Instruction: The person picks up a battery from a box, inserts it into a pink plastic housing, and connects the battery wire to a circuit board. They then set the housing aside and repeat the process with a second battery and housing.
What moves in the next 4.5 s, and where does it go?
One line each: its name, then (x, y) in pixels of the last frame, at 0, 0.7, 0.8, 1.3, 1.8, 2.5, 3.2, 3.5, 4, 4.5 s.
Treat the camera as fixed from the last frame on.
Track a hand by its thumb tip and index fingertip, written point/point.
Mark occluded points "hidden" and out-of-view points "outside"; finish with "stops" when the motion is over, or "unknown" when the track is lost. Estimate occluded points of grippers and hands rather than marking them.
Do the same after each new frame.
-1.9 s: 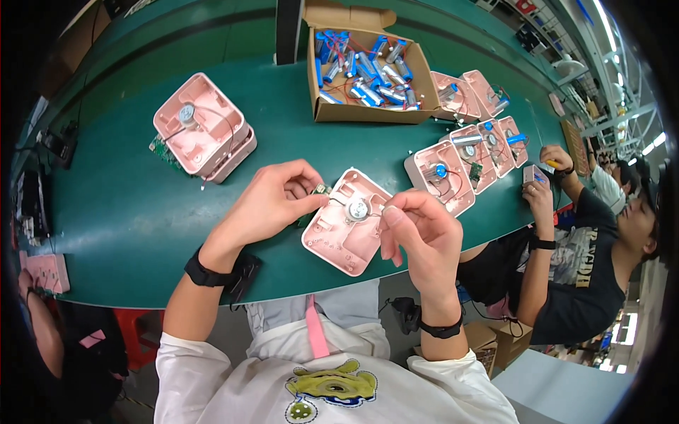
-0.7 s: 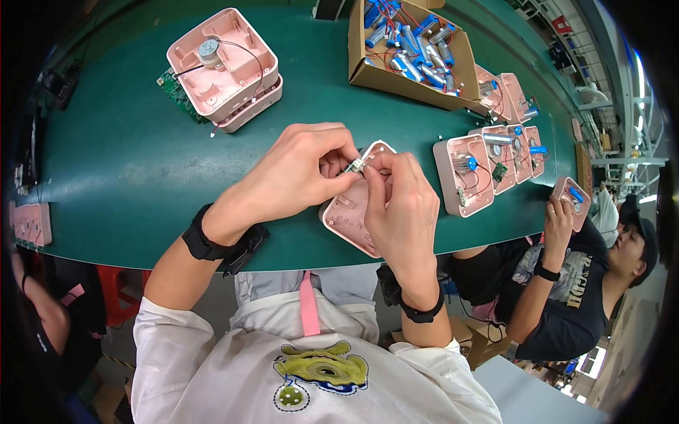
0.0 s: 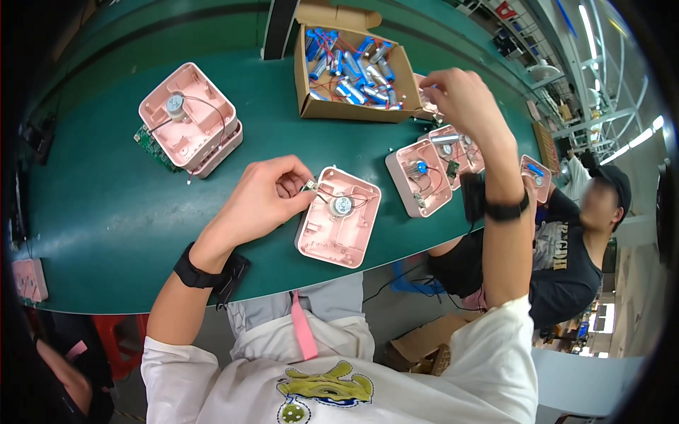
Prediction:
blue battery with wires: hidden hidden hidden (382, 88) (372, 190) (359, 193) (355, 190) (352, 207) (360, 205) (372, 195)
left hand: (312, 196)/(305, 186) (311, 199)/(302, 192) (312, 199)/(303, 191) (311, 206)/(303, 198) (309, 208)/(301, 196) (309, 210)/(302, 198) (313, 203)/(305, 194) (311, 204)/(302, 192) (306, 202)/(297, 195) (308, 205)/(295, 198)
right hand: (427, 92)/(424, 85) (399, 93)/(397, 85) (401, 88)/(397, 80) (420, 64)/(409, 56) (404, 143)/(392, 115) (391, 172)/(383, 158) (383, 172)/(373, 160) (344, 187)/(336, 180) (320, 200)/(324, 194) (330, 197)/(334, 191)

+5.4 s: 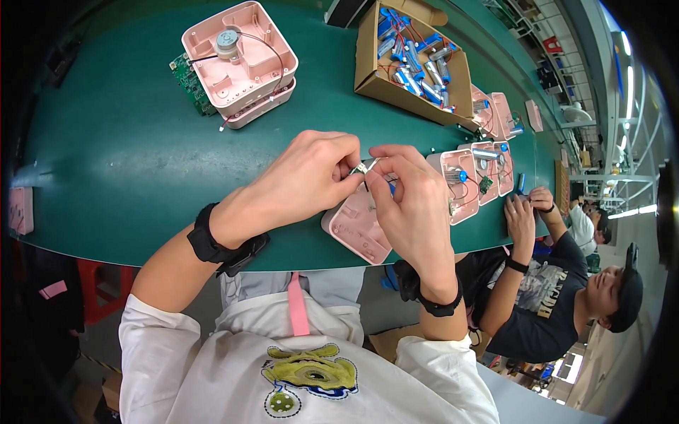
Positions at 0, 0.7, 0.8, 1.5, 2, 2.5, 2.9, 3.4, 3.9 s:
pink plastic housing: (363, 217) (363, 217) (363, 217) (394, 186) (424, 184) (461, 167) (458, 174) stops
pink plastic housing: (239, 57) (239, 57) (239, 57) (239, 57) (239, 57) (239, 57) (246, 36) (345, 98) (401, 200)
blue battery with wires: (392, 188) (426, 170) (431, 168) (463, 151) stops
green circuit board: (358, 171) (357, 174) (363, 172) (460, 192) stops
left hand: (357, 177)/(346, 166) (358, 180)/(351, 169) (361, 177)/(354, 166) (373, 164)/(374, 164) (394, 149)/(391, 147) outside (232, 8)/(223, 10) (381, 21)/(368, 19) (421, 149)/(413, 149)
right hand: (375, 174)/(379, 175) (379, 176)/(382, 176) (380, 173)/(383, 174) (381, 227)/(412, 188) (437, 218)/(462, 188) (473, 196)/(499, 168) (454, 241)/(472, 218) (454, 249)/(471, 231) (426, 263)/(429, 250)

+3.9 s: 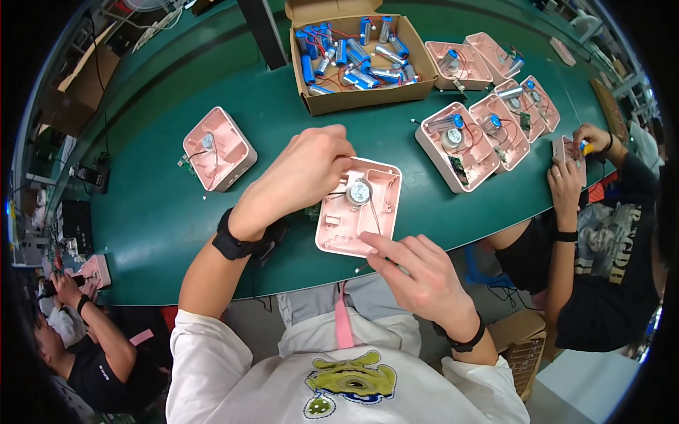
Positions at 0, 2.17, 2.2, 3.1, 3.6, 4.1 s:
left hand: (345, 157)/(345, 158) (314, 200)/(313, 188) (314, 199)/(313, 188) (316, 195)/(317, 185) (321, 205)/(319, 194) (322, 202)/(321, 193)
right hand: (387, 265)/(375, 253) (330, 193)/(334, 189) (330, 194)/(333, 189) (398, 84)/(394, 76) (413, 79)/(406, 79) (417, 79)/(414, 74)

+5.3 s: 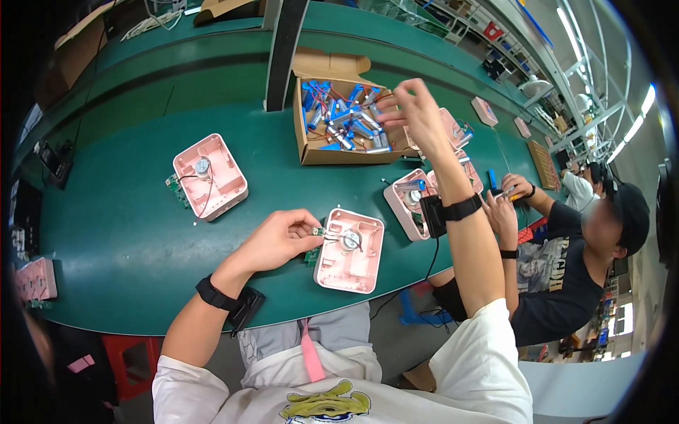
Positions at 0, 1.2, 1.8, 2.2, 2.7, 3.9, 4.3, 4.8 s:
blue battery with wires: (342, 116) (359, 131) (368, 127) (391, 120) (408, 112) (403, 105) (385, 174) (371, 217)
green circuit board: (315, 242) (318, 244) (322, 241) (324, 239) (327, 244) (326, 240) (319, 236) (325, 230)
right hand: (397, 86)/(393, 90) (401, 97)/(396, 102) (410, 89)/(404, 94) (416, 76)/(407, 78) (444, 63)/(436, 63) (418, 58)/(407, 50) (425, 116)/(417, 107) (383, 187)/(388, 184)

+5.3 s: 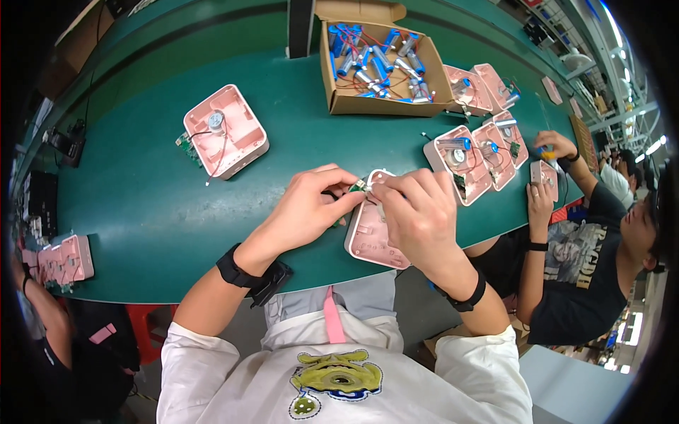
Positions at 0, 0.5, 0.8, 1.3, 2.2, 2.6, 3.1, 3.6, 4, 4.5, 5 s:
pink plastic housing: (379, 223) (379, 223) (379, 223) (379, 223) (379, 223) (379, 223) (379, 223) (379, 223) (379, 223) (379, 223) (400, 215)
blue battery with wires: hidden hidden hidden (390, 183) (387, 187) (383, 189) (382, 190) (380, 186) (397, 203) (395, 198) (453, 156)
green circuit board: (355, 188) (362, 191) (357, 196) (356, 201) (362, 201) (358, 202) (372, 199) (371, 202) (356, 201) (358, 208) (440, 192)
left hand: (359, 198)/(361, 190) (363, 198)/(361, 185) (366, 198)/(364, 187) (371, 200)/(371, 190) (367, 201)/(367, 188) (363, 200)/(365, 186) (360, 207)/(365, 193) (362, 207)/(367, 194) (363, 197)/(368, 184) (368, 198)/(371, 185) (370, 215)/(374, 200)
right hand: (386, 195)/(385, 191) (382, 202)/(380, 196) (388, 200)/(390, 195) (390, 200)/(396, 192) (388, 201)/(389, 197) (387, 205)/(385, 199) (385, 209)/(382, 204) (385, 203)/(381, 200) (381, 198)/(385, 193) (387, 193)/(390, 188) (386, 244)/(402, 198)

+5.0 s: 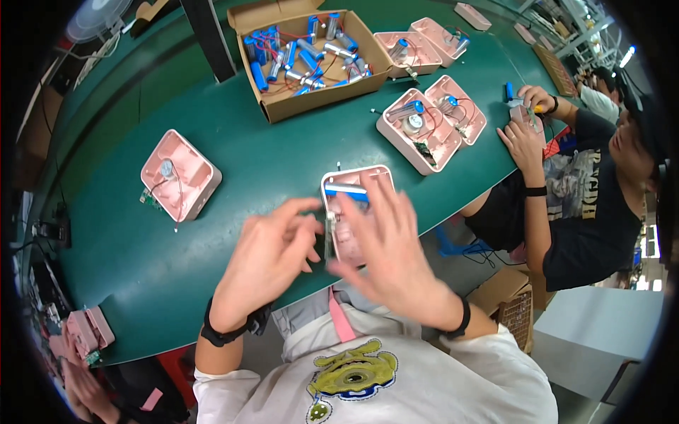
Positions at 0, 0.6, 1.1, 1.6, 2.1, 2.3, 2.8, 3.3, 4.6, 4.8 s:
pink plastic housing: (359, 215) (392, 161) (413, 145) stops
pink plastic housing: (181, 175) (181, 175) (244, 193) (326, 219) (341, 233) stops
green circuit board: (151, 199) (151, 199) (196, 221) (282, 250) (282, 250) (292, 240) (274, 237) (264, 238) (282, 233) (284, 233)
left hand: (316, 233)/(319, 214) (169, 216)/(154, 205) (248, 253)/(242, 244) (258, 241)/(262, 223) (292, 215)/(290, 201) (298, 223)/(297, 207) (293, 231)/(294, 220) (293, 234)/(294, 219) (293, 223)/(296, 211) (293, 217)/(297, 206)
right hand: (344, 255)/(339, 208) (386, 199)/(372, 156) (361, 258)/(337, 239) (326, 250)/(317, 241) (344, 192)/(334, 187) (342, 194)/(333, 189) (312, 225)/(315, 224) (308, 225)/(312, 225) (370, 67)/(381, 73) (350, 64)/(359, 73)

